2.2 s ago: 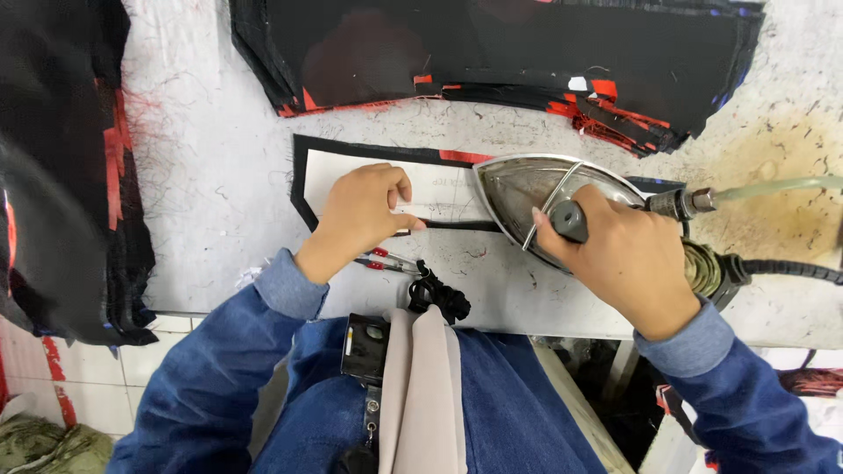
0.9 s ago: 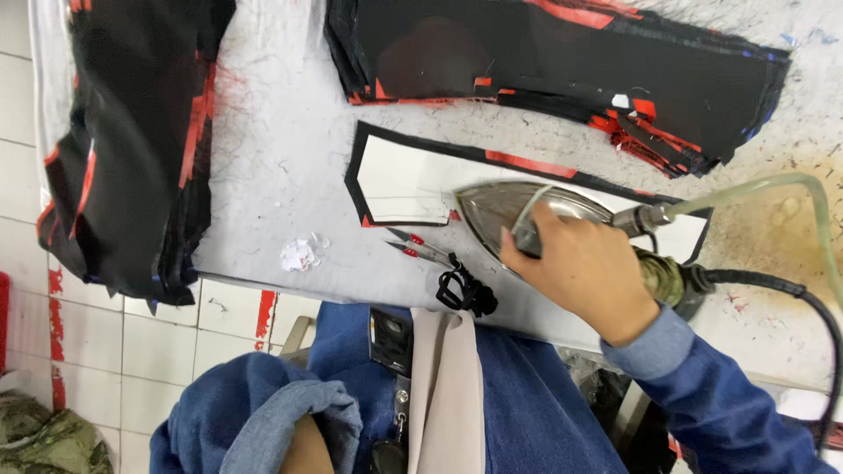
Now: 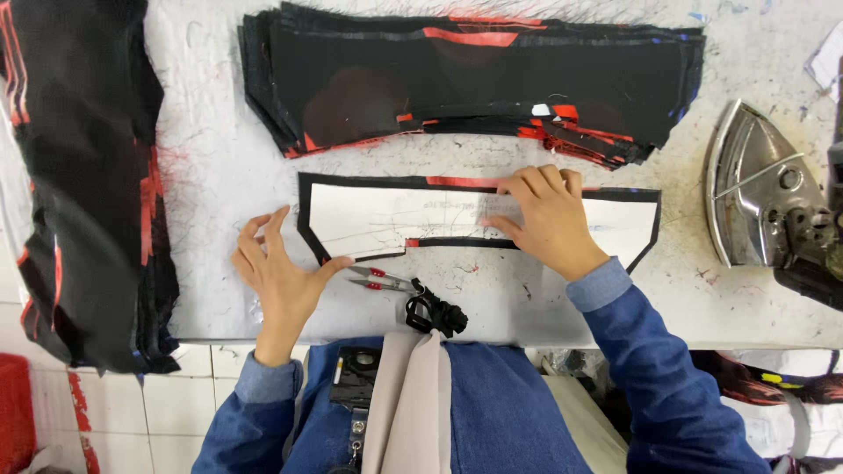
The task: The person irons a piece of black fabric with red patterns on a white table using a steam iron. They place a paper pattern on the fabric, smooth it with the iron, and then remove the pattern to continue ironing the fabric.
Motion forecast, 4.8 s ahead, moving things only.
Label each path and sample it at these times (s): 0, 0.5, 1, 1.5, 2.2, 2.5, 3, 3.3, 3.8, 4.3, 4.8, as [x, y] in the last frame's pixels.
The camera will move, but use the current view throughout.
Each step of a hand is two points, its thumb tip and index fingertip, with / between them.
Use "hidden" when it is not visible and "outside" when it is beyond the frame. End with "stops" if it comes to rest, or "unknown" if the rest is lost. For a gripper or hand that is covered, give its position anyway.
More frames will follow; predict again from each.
white paper pattern: [477, 216] [515, 208] [466, 273] stops
black and red fabric piece: [474, 183] [474, 183] [479, 213] [508, 134] [487, 72] stops
black and red fabric piece: [82, 165] [82, 165] [82, 165] [82, 165] [82, 165] [82, 165] [82, 165] [82, 165] [88, 165] [41, 180] [511, 389]
left hand: [352, 259]/[287, 206] [352, 268]/[293, 202] [320, 215]/[307, 214] [286, 148]/[286, 109] [105, 179]/[132, 196] [111, 297]/[97, 287] [103, 302]/[92, 297] [63, 286]/[38, 287] [79, 267]/[52, 265] outside/[0, 283] outside/[536, 462]
right hand: [487, 220]/[502, 193] [633, 200]/[588, 188] [554, 232]/[568, 200] [722, 132]/[740, 147] [634, 173]/[658, 158] [583, 219]/[589, 209] [594, 203]/[595, 203] [589, 208]/[593, 200] [593, 203]/[596, 202] [580, 217]/[588, 211] [562, 444]/[545, 412]

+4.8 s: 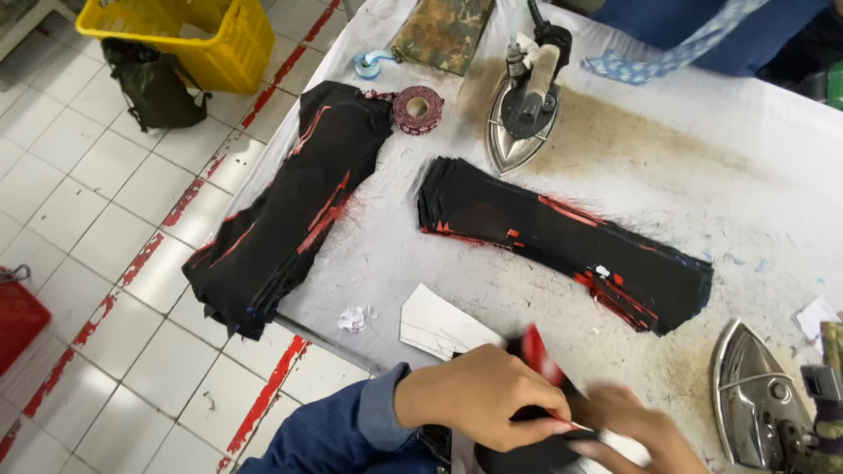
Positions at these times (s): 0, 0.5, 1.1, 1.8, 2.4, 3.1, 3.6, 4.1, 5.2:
black and red fabric piece: [540, 421] [560, 421] [572, 405] [574, 386] [581, 384] [571, 388] [571, 388] [552, 382] [581, 334]
small white sticker: hidden [585, 380] [597, 382] [611, 385] [673, 388] hidden hidden hidden hidden
left hand: [558, 425]/[562, 425] [577, 385]/[580, 387] [607, 369]/[599, 376] [610, 383]/[622, 382] [603, 395]/[608, 394] [445, 352]/[444, 345] [390, 321]/[370, 305] [490, 354]/[493, 349] [500, 290]/[508, 291]
right hand: [577, 451]/[567, 427] [599, 392]/[582, 379] [614, 375]/[608, 373] [617, 381]/[612, 383] [676, 392]/[672, 396] [530, 367]/[526, 354] [620, 383]/[618, 372] [594, 409]/[603, 401] [557, 334]/[587, 282]

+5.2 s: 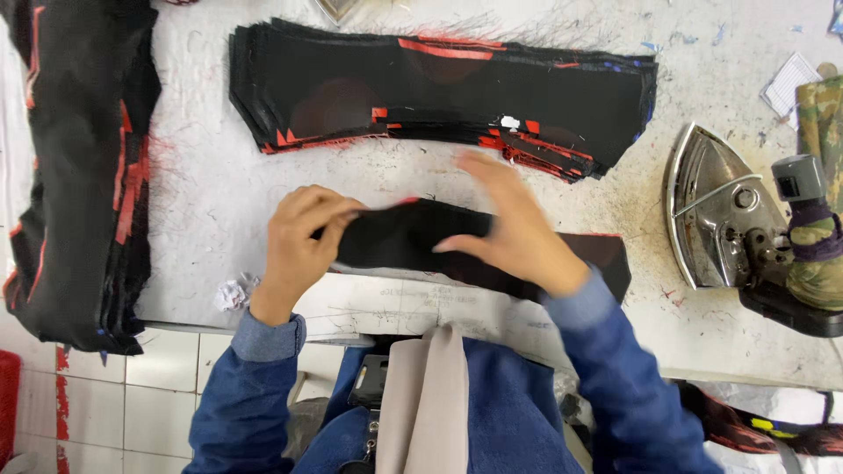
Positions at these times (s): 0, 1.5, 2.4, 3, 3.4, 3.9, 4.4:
white paper pattern: [441, 303] [441, 303] [441, 303] [441, 303] [436, 309] [451, 242] [449, 232]
black and red fabric piece: [454, 244] [453, 242] [452, 224] [454, 200] stops
left hand: [354, 210]/[364, 209] [303, 201]/[293, 207] [293, 189]/[288, 190] [309, 234]/[289, 229] [314, 295]/[290, 297] [281, 227]/[264, 236] [316, 204]/[296, 204]
right hand: [434, 246]/[457, 160] [629, 244]/[628, 258] [622, 222]/[632, 236] [617, 298]/[621, 301] [563, 338]/[616, 331] [613, 270]/[630, 260] [591, 255]/[607, 270]

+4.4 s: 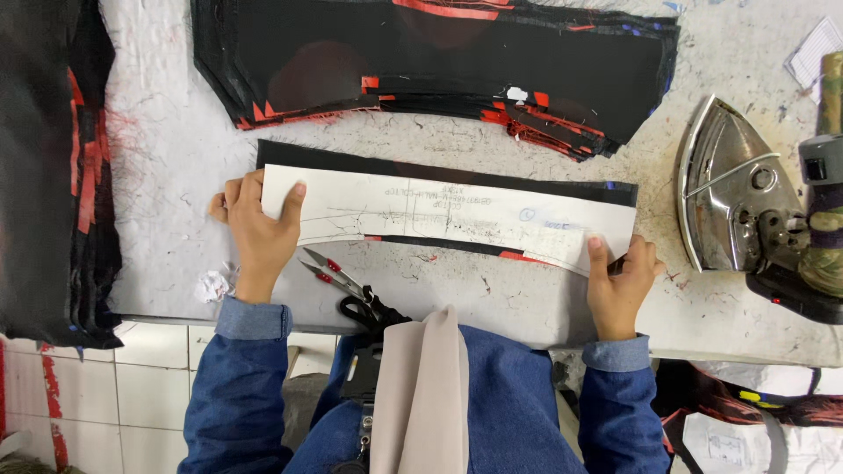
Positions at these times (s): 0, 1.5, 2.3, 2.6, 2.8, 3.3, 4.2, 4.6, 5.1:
left hand: [302, 184]/[279, 185] [306, 182]/[278, 174] [308, 183]/[279, 179] [308, 181]/[281, 179] [306, 183]/[278, 179] [304, 186]/[276, 178] [301, 183]/[271, 170] stops
right hand: [596, 236]/[612, 252] [592, 240]/[612, 247] [606, 281]/[616, 263] [602, 288]/[602, 270] [606, 290]/[612, 270] [575, 257]/[603, 230] [545, 274]/[538, 252] stops

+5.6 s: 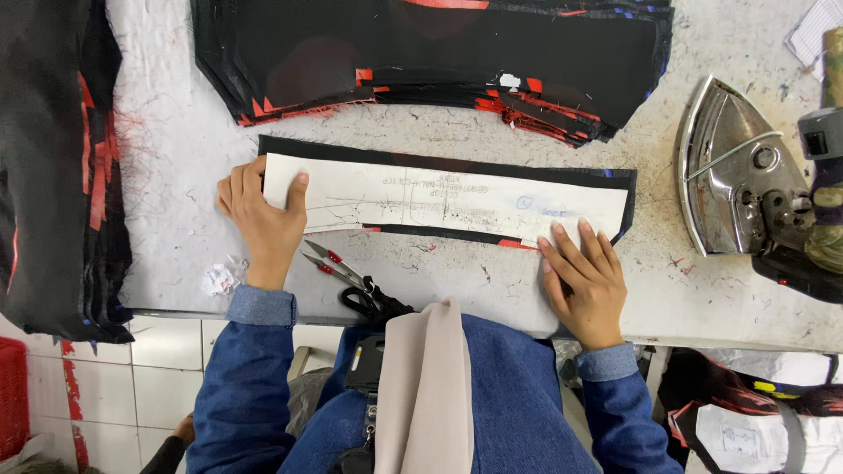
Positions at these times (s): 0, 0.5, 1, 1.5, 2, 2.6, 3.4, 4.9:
left hand: [306, 174]/[272, 163] [312, 215]/[310, 190] [336, 230]/[330, 205] [341, 231]/[336, 206] [340, 229]/[333, 204] [337, 227]/[332, 202] [329, 239]/[328, 221] [341, 236]/[341, 216]
right hand: [549, 260]/[539, 240] [606, 262]/[598, 232] [604, 265]/[608, 238] [598, 275]/[597, 255] [632, 235]/[636, 216] [597, 210]/[618, 189] [523, 255]/[528, 225] [572, 267]/[577, 244]

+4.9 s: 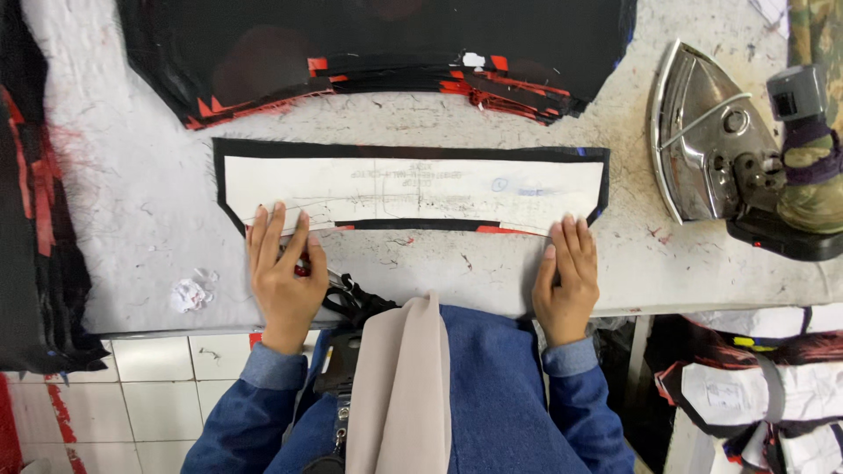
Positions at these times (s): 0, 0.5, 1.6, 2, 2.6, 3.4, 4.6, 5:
red thread snips with black cord: [340, 287] [340, 287] [461, 258] [536, 299] [496, 256] [496, 251] [341, 241] [342, 245]
left hand: [311, 237]/[308, 217] [305, 236]/[301, 217] [346, 204]/[355, 199] [476, 241]/[507, 224] [476, 235]/[512, 223] [474, 236]/[502, 224] [326, 217]/[371, 165] [323, 218]/[370, 163]
right hand: [551, 246]/[554, 223] [545, 246]/[547, 225] [452, 283]/[466, 272] [527, 285]/[538, 262] [511, 235]/[482, 261] [508, 225]/[485, 254] [344, 239]/[326, 270] [349, 242]/[334, 270]

